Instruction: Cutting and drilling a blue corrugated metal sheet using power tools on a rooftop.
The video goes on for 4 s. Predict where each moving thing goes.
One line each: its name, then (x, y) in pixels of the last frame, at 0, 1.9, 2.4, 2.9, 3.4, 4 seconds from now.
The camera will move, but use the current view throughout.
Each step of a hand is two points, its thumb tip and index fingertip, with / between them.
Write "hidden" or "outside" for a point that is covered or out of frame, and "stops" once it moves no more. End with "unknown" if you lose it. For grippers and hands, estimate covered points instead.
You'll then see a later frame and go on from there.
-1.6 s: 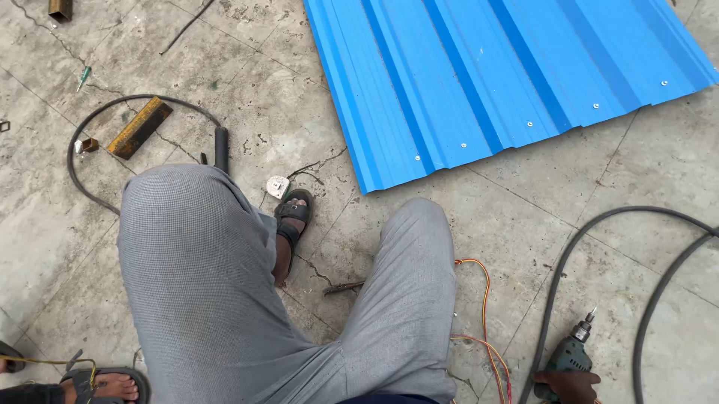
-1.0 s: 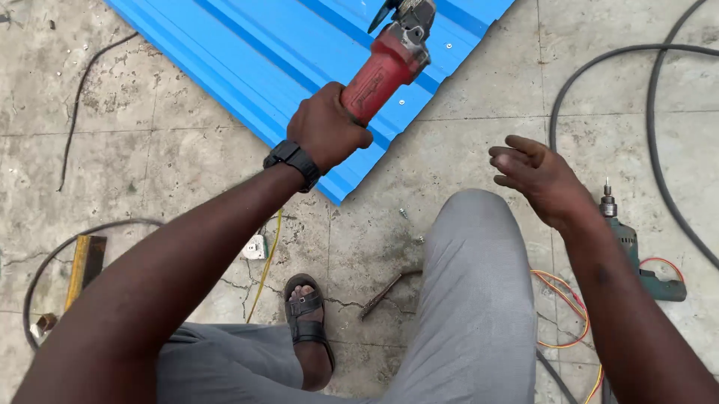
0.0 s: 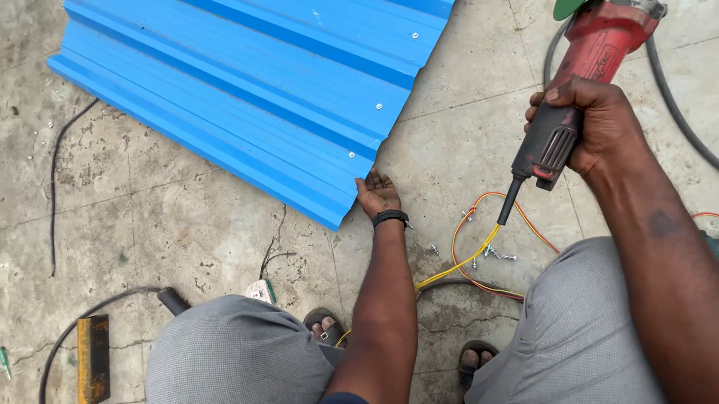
red angle grinder with green disc: (582, 79) (629, 26) (450, 95) (450, 103) (452, 103) (446, 101)
left hand: (353, 179)/(360, 173) (611, 182)/(593, 128) (428, 91)/(469, 96) (443, 99)/(473, 107) (444, 100)/(474, 111) (437, 97)/(468, 110)
right hand: (559, 96)/(550, 90) (644, 53)/(666, 43) (461, 104)/(478, 89) (457, 118)/(469, 100) (459, 119)/(472, 100) (453, 116)/(466, 98)

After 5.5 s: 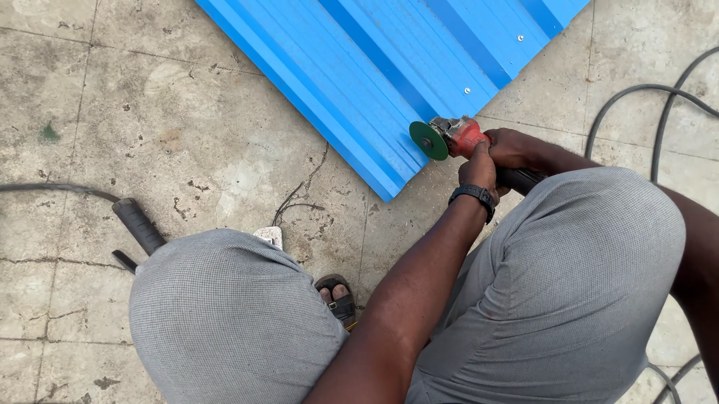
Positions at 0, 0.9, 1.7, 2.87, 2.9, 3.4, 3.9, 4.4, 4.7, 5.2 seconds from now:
red angle grinder with green disc: (474, 144) (472, 139) (463, 127) (460, 123) (459, 123) (454, 114) (451, 112) (445, 107) (445, 109) (461, 135)
left hand: (484, 139)/(488, 155) (483, 134)/(489, 149) (469, 124)/(478, 138) (466, 120)/(475, 133) (466, 120)/(474, 133) (461, 113)/(470, 127) (458, 110)/(464, 121) (452, 105)/(460, 120) (451, 109)/(460, 123) (469, 130)/(474, 144)
right hand: (476, 160)/(482, 149) (479, 159)/(481, 148) (470, 148)/(471, 140) (468, 145)/(468, 134) (468, 145)/(468, 135) (463, 139)/(463, 128) (458, 137)/(460, 126) (454, 133)/(458, 121) (451, 134)/(455, 127) (469, 155)/(470, 145)

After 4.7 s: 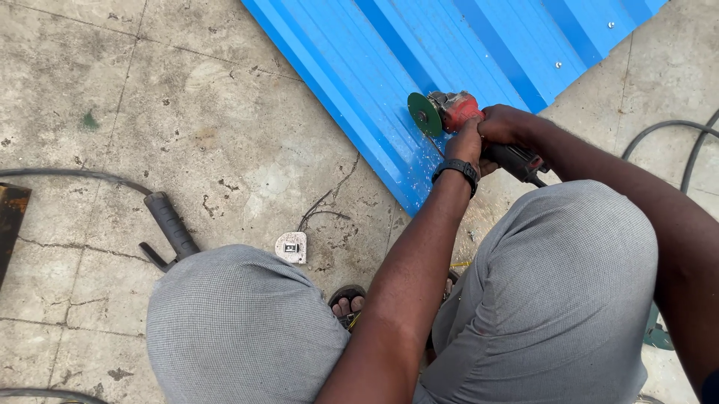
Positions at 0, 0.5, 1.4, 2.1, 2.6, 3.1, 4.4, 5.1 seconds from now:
red angle grinder with green disc: (471, 116) (484, 142) (460, 115) (455, 108) (453, 101) (455, 94) outside outside
white tape measure: (291, 248) (291, 248) (291, 248) (291, 248) (291, 248) (291, 248) (70, 300) (98, 296)
black welding electrode holder with cable: (171, 226) (171, 226) (171, 226) (171, 226) (171, 226) (171, 226) (171, 226) (129, 235)
left hand: (477, 116)/(484, 130) (493, 138)/(497, 153) (467, 115)/(465, 133) (463, 106)/(463, 122) (462, 101)/(459, 117) (437, 116)/(448, 138) (143, 264)/(98, 256) (218, 240)/(211, 223)
right hand: (475, 141)/(479, 134) (491, 162)/(492, 154) (462, 139)/(467, 134) (459, 130)/(465, 126) (460, 125)/(463, 122) (452, 118)/(458, 108) outside (340, 17)/(343, 3)

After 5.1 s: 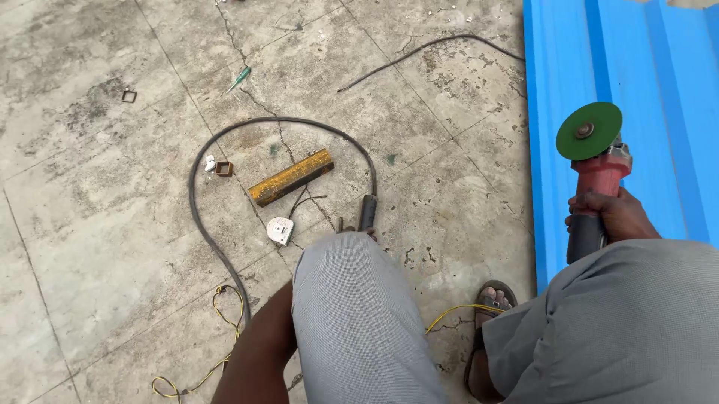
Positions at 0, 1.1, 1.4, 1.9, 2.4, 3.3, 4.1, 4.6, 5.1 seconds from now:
red angle grinder with green disc: (597, 191) (600, 160) (692, 207) outside (682, 370) (673, 357) (667, 346) (663, 344) (665, 338)
left hand: (363, 260)/(365, 247) (445, 233)/(445, 218) (529, 199)/(531, 176) outside (700, 373)/(701, 402) (688, 359)/(692, 388) (683, 348)/(677, 375) (681, 344)/(677, 373) (681, 340)/(675, 367)
right hand: (578, 199)/(584, 193) (579, 174)/(587, 160) (660, 221)/(674, 211) outside (674, 392)/(681, 374) (671, 381)/(674, 364) (667, 369)/(668, 359) (662, 370)/(663, 358) (664, 365)/(661, 351)

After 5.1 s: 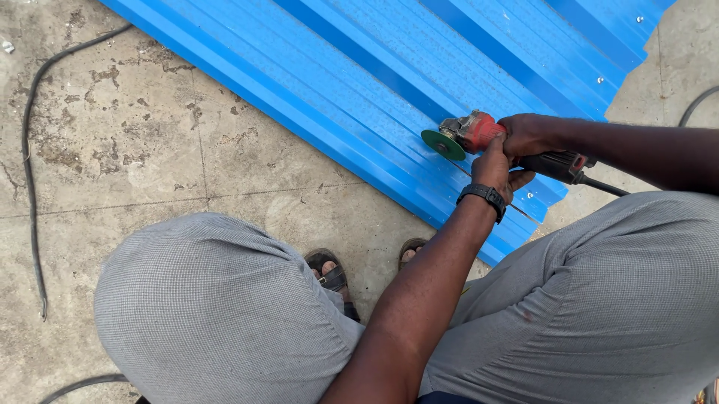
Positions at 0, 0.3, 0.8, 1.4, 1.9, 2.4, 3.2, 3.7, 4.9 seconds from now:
red angle grinder with green disc: (492, 136) (489, 135) (483, 131) (471, 125) (465, 124) (460, 121) (451, 115) (445, 111) (426, 95)
left hand: (500, 132)/(512, 146) (497, 132)/(509, 144) (491, 127)/(502, 141) (478, 121)/(490, 133) (474, 119)/(485, 131) (468, 116)/(479, 127) (458, 116)/(466, 124) (451, 110)/(460, 120) (431, 92)/(440, 104)
right hand: (507, 159)/(498, 142) (505, 159)/(496, 142) (499, 153)/(492, 137) (487, 149)/(481, 133) (481, 147)/(476, 132) (475, 142)/(473, 129) (467, 138)/(464, 123) (459, 135)/(457, 118) (443, 119)/(441, 101)

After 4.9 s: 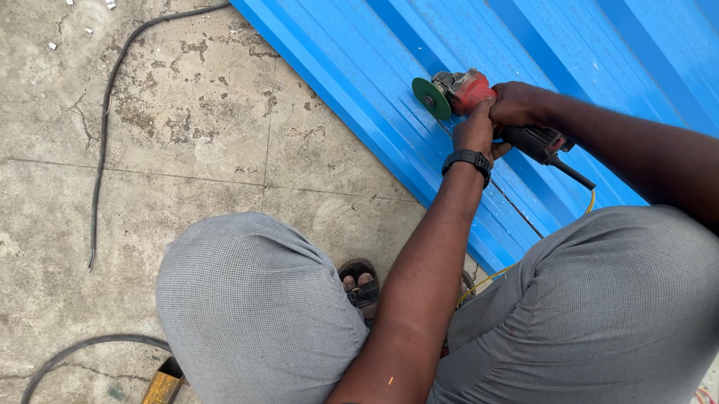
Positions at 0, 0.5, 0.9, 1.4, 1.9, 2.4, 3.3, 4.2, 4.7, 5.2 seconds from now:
red angle grinder with green disc: (482, 99) (475, 95) (469, 90) (464, 80) (456, 75) (448, 67) (432, 44) (422, 12) (417, 7) outside
left hand: (490, 98)/(494, 111) (483, 94)/(486, 107) (477, 88)/(480, 103) (472, 77)/(476, 93) (463, 71)/(468, 87) (455, 62)/(462, 78) (440, 39)/(446, 57) (427, 7)/(436, 19) (420, 5)/(427, 25) outside/(459, 8)
right hand: (493, 129)/(494, 107) (486, 124)/(486, 104) (480, 119)/(480, 100) (475, 108)/(478, 92) (465, 102)/(468, 87) (459, 93)/(461, 80) (441, 69)/(446, 59) (431, 40)/(436, 39) (425, 33)/(433, 31) (465, 5)/outside

